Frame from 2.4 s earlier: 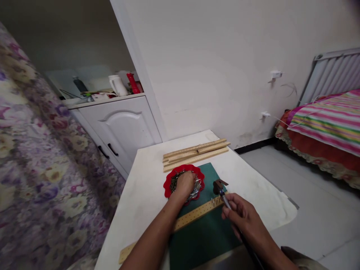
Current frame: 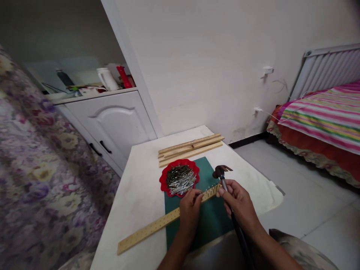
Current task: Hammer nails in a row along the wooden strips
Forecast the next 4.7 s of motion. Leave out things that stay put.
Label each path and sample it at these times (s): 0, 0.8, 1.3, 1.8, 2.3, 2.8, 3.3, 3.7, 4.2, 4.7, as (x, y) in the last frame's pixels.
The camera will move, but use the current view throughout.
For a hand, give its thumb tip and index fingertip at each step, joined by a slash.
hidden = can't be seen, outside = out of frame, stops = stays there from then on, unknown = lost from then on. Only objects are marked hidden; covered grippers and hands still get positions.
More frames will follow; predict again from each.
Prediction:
claw hammer: (230, 202) (229, 208) (222, 212) (221, 213) (223, 210) (222, 208) (222, 208) (222, 209) stops
metal nail: hidden hidden hidden hidden hidden hidden hidden (195, 196) (198, 199) (205, 199)
left hand: (201, 194)/(203, 197) (203, 192)/(205, 194) (202, 194)/(204, 196) (201, 194)/(204, 197) (194, 196)/(196, 192) (180, 182)/(183, 183) (177, 186)/(181, 184) (194, 199)/(195, 197) (194, 196)/(200, 193) (201, 199)/(202, 198)
right hand: (219, 186)/(220, 189) (219, 192)/(219, 196) (210, 201)/(209, 201) (209, 203)/(209, 204) (214, 198)/(214, 201) (212, 198)/(213, 200) (212, 198)/(213, 202) (208, 199)/(211, 195) (214, 194)/(215, 192) (212, 195)/(215, 195)

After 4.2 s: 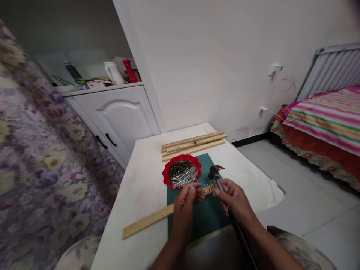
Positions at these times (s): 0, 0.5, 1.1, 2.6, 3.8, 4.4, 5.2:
claw hammer: (226, 202) (225, 203) (229, 202) (223, 211) (227, 203) stops
left hand: (195, 189)/(201, 187) (202, 193)/(203, 192) (203, 191)/(206, 193) (202, 192)/(205, 196) (188, 182)/(189, 183) (189, 182)/(191, 184) (209, 197)/(209, 197)
right hand: (215, 188)/(216, 187) (213, 189)/(216, 190) (218, 188)/(219, 188) (211, 203)/(213, 204) (217, 192)/(218, 195) (213, 194)/(215, 193) (212, 193)/(214, 192)

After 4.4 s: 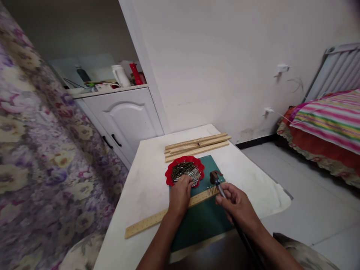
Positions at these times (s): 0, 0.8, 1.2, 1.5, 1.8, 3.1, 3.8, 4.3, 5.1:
claw hammer: (228, 205) (228, 207) (231, 205) (230, 204) (230, 205) (222, 212) (226, 215) outside (217, 267)
wooden strip with rows of nails: (177, 209) (177, 209) (177, 209) (177, 209) (177, 209) (177, 209) (169, 214) (170, 215) (167, 217)
metal nail: hidden (211, 197) (201, 191) (203, 190) (203, 190) hidden hidden hidden hidden
left hand: (192, 183)/(194, 185) (212, 199)/(212, 199) (201, 191)/(203, 194) (203, 189)/(205, 192) (203, 189)/(205, 191) (202, 192)/(205, 194) (182, 211)/(186, 209) (169, 215)/(176, 208) (166, 201)/(171, 197)
right hand: (216, 196)/(218, 195) (216, 195)/(217, 194) (220, 190)/(221, 190) (219, 192)/(220, 193) (219, 192)/(221, 193) (210, 205)/(208, 203) (218, 203)/(218, 201) (217, 251)/(220, 243) (207, 255)/(208, 258)

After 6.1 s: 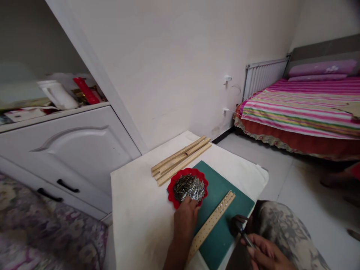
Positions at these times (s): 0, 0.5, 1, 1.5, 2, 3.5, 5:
claw hammer: (255, 250) (255, 250) (257, 254) (257, 250) (258, 252) (271, 267) (250, 242)
metal nail: hidden hidden hidden hidden (185, 204) (217, 215) (217, 215)
left hand: (196, 206)/(198, 207) (188, 213)/(192, 214) (179, 208)/(182, 205) (182, 205)/(184, 205) (185, 205)/(187, 204) (218, 215)/(218, 215) (218, 217)/(222, 220)

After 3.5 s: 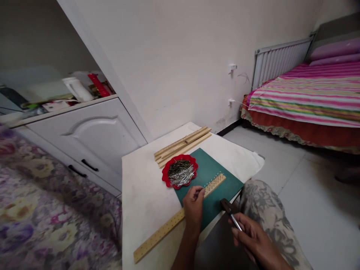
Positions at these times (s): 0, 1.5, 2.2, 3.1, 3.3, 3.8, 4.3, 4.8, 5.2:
claw hammer: (242, 232) (224, 209) (223, 217) (221, 222) (221, 222) (224, 222) (229, 216) (228, 217) (230, 219)
metal nail: hidden hidden hidden hidden hidden (185, 186) (212, 211) (205, 198) (201, 191)
left hand: (203, 190)/(204, 191) (204, 193)/(208, 196) (202, 194)/(206, 193) (182, 180)/(183, 182) (181, 179)/(183, 180) (179, 183)/(179, 185) (206, 207)/(205, 209) (214, 217)/(219, 222) (200, 190)/(201, 191)
right hand: (231, 226)/(229, 224) (212, 199)/(211, 204) (215, 211)/(217, 220) (214, 219)/(217, 230) (214, 219)/(216, 228) (214, 220)/(216, 219) (216, 207)/(219, 204) (217, 211)/(219, 211) (219, 210)/(220, 211)

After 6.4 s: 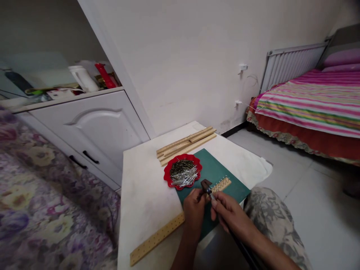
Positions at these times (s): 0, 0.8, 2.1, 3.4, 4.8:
claw hammer: (222, 213) (225, 220) (229, 229) (237, 228) (239, 221)
metal nail: hidden hidden hidden (217, 222) (207, 195)
left hand: (203, 195)/(206, 196) (194, 192)/(197, 191) (177, 181)/(178, 184) (216, 224)/(215, 225) (206, 196)/(208, 198)
right hand: (211, 199)/(212, 208) (217, 211)/(216, 217) (222, 226)/(221, 230) (224, 218)/(227, 214) (232, 210)/(228, 212)

